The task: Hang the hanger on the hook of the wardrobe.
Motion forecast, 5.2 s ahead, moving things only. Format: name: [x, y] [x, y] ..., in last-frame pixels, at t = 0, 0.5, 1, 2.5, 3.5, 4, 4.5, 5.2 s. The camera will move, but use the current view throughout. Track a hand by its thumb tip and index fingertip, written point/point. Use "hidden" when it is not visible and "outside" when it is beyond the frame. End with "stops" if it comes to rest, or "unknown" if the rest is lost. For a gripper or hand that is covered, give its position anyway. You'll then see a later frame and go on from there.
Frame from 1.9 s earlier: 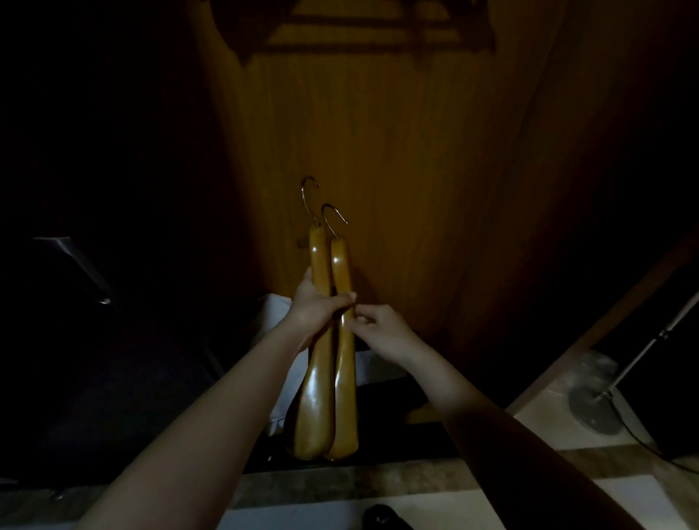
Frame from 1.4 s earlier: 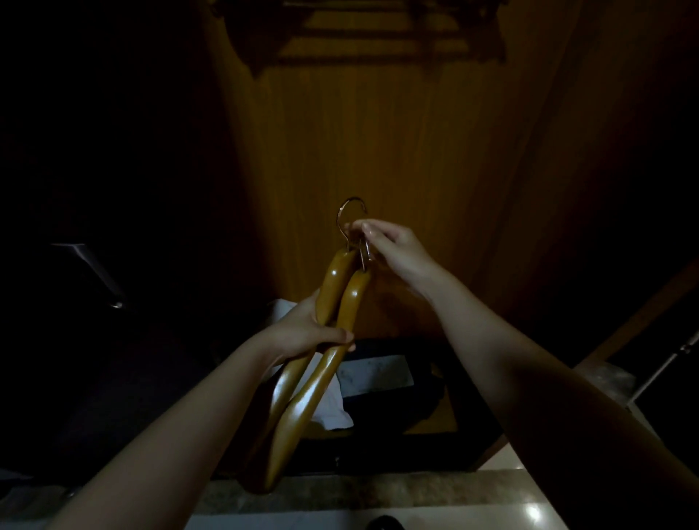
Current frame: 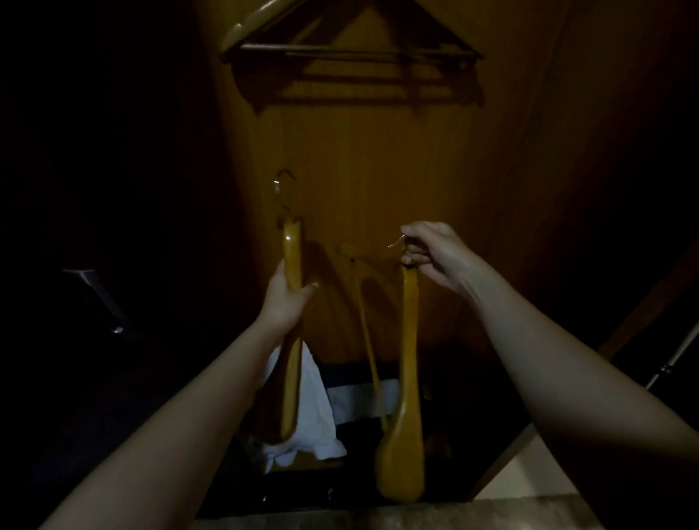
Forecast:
thick wooden suit hanger: [406, 361] [434, 306] [415, 313] [413, 208] outside [354, 4] [352, 11] [326, 7]
thick wooden suit hanger: [291, 322] [335, 268] [381, 313] [267, 242] outside [288, 3] [293, 23] [344, 93]
left hand: [317, 277]/[302, 253] [358, 262]/[358, 230] [409, 307]/[387, 311] [291, 198]/[272, 185] outside outside [318, 10]/outside [378, 62]/[329, 66]
right hand: [398, 231]/[405, 238] [415, 225]/[446, 216] [420, 213]/[425, 227] [433, 181]/[442, 134] outside unknown

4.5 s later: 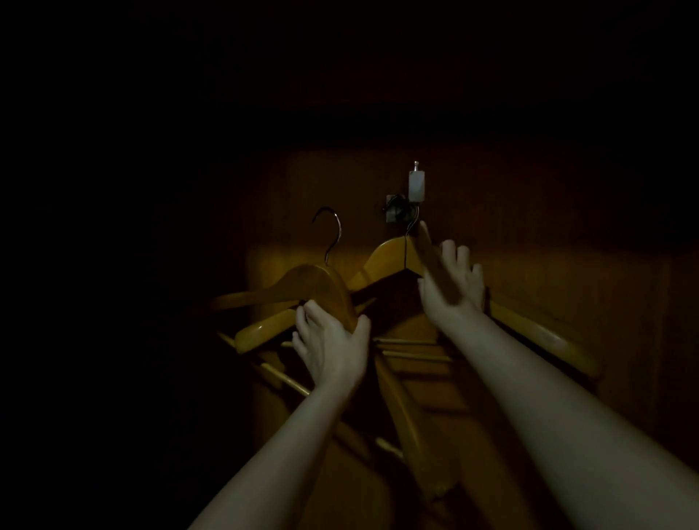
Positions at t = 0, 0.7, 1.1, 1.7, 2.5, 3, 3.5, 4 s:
thick wooden suit hanger: [402, 282] [376, 278] stops
thick wooden suit hanger: [333, 326] [386, 464] outside [539, 500] [426, 279] [397, 291] [399, 302] [394, 321]
left hand: [362, 313]/[313, 296] [438, 413]/[368, 400] outside/[358, 474] [413, 475]/[417, 399] [373, 276]/[376, 235] [345, 288]/[351, 259] [367, 316]/[350, 267] outside/[500, 470]
right hand: [422, 274]/[427, 222] outside/[442, 463] outside outside/[621, 439] [452, 273]/[450, 203] [422, 287]/[429, 243] [433, 310]/[440, 287] [515, 512]/[507, 458]

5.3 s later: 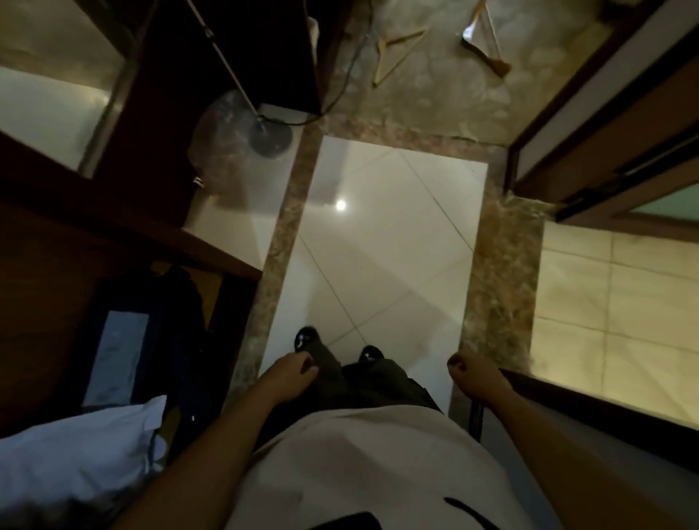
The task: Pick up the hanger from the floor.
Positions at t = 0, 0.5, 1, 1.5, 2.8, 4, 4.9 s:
thick orange-brown wooden hanger: [482, 39] [482, 39] [482, 39] [482, 39] [482, 39] [482, 39] [455, 24]
left hand: [315, 366]/[309, 365] [344, 255]/[340, 260] [317, 147]/[314, 157] [425, 39]/[419, 53] outside [428, 34]/[422, 38] [417, 42]/[409, 44]
right hand: [450, 364]/[448, 367] [459, 272]/[455, 277] [412, 107]/[408, 116] [516, 53]/[508, 67] outside [462, 40]/[467, 37] [449, 29]/[450, 25]

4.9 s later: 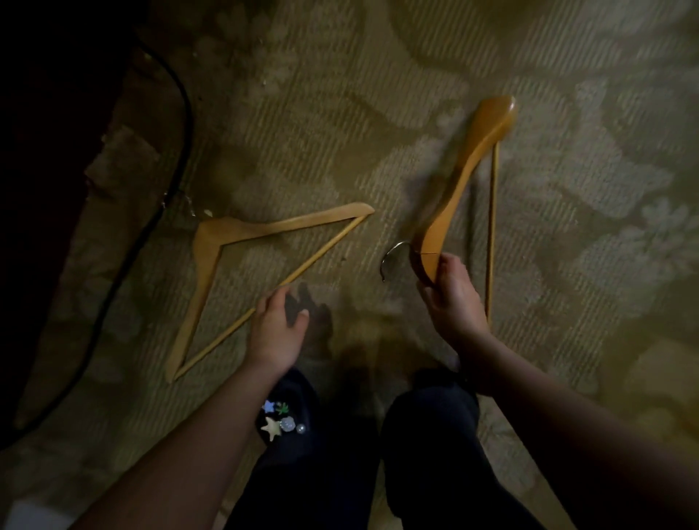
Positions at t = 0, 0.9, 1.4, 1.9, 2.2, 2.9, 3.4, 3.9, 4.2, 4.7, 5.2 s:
thick orange-brown wooden hanger: [453, 238] [356, 208] [379, 250] [536, 452] hidden hidden hidden hidden hidden hidden hidden
thin pale wooden hanger: [242, 262] [245, 266] [245, 319] outside hidden hidden hidden hidden hidden hidden hidden
left hand: [303, 309]/[288, 284] [208, 278]/[185, 272] [244, 306]/[241, 315] [23, 504]/outside unknown
right hand: [421, 284]/[433, 252] [304, 235]/[326, 212] [345, 270]/[354, 238] [475, 361]/[448, 361] unknown

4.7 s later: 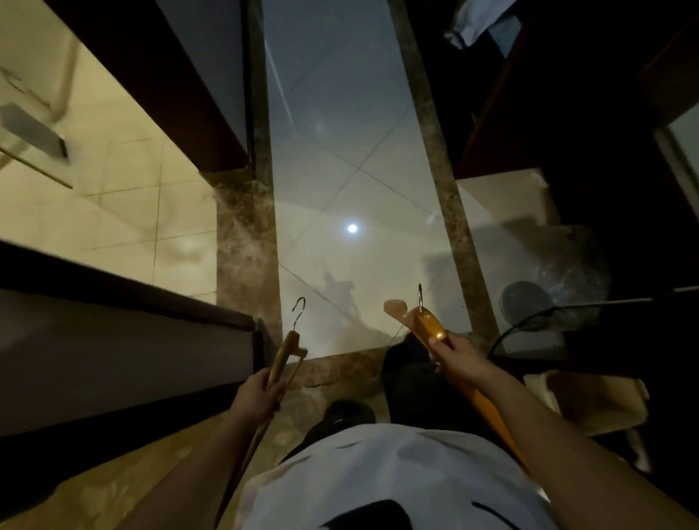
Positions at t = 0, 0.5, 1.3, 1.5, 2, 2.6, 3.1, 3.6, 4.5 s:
thick orange-brown wooden hanger: [453, 363] [545, 281] [403, 74] [397, 40] outside outside outside outside outside
thin pale wooden hanger: [271, 388] [384, 236] [248, 113] [261, 77] outside outside outside outside outside
left hand: [284, 379]/[285, 381] [393, 232]/[394, 234] [253, 103]/[252, 114] [267, 68]/[267, 78] outside outside outside outside outside
right hand: [430, 338]/[426, 344] [516, 253]/[512, 263] [384, 53]/[384, 68] [383, 24]/[383, 40] outside outside outside outside outside

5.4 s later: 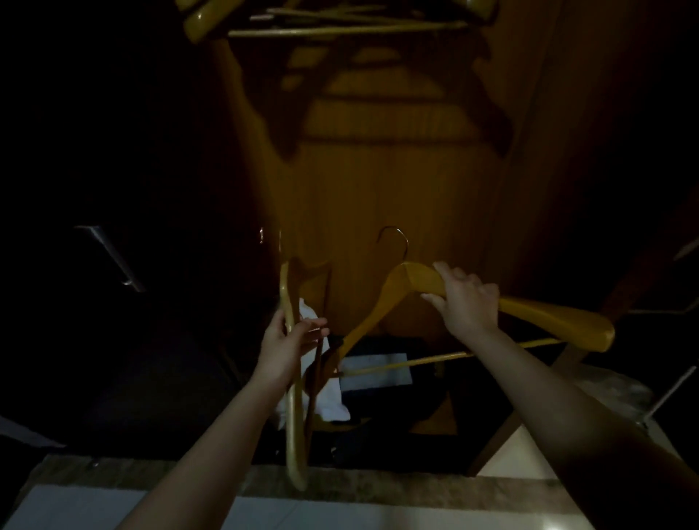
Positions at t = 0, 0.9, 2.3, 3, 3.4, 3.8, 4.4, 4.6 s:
thick orange-brown wooden hanger: [426, 311] [429, 17] outside outside outside stops
thin pale wooden hanger: [297, 344] outside outside outside [253, 51] [250, 255] [307, 194] [332, 108]
left hand: [315, 318]/[308, 303] outside outside outside [291, 45]/[263, 2] [261, 226]/[252, 198] [253, 190]/[265, 174] [269, 120]/[262, 65]
right hand: [421, 290]/[435, 259] outside outside outside [354, 66]/[355, 39] [318, 197]/[308, 160] [325, 163]/[308, 95] [349, 92]/[342, 13]

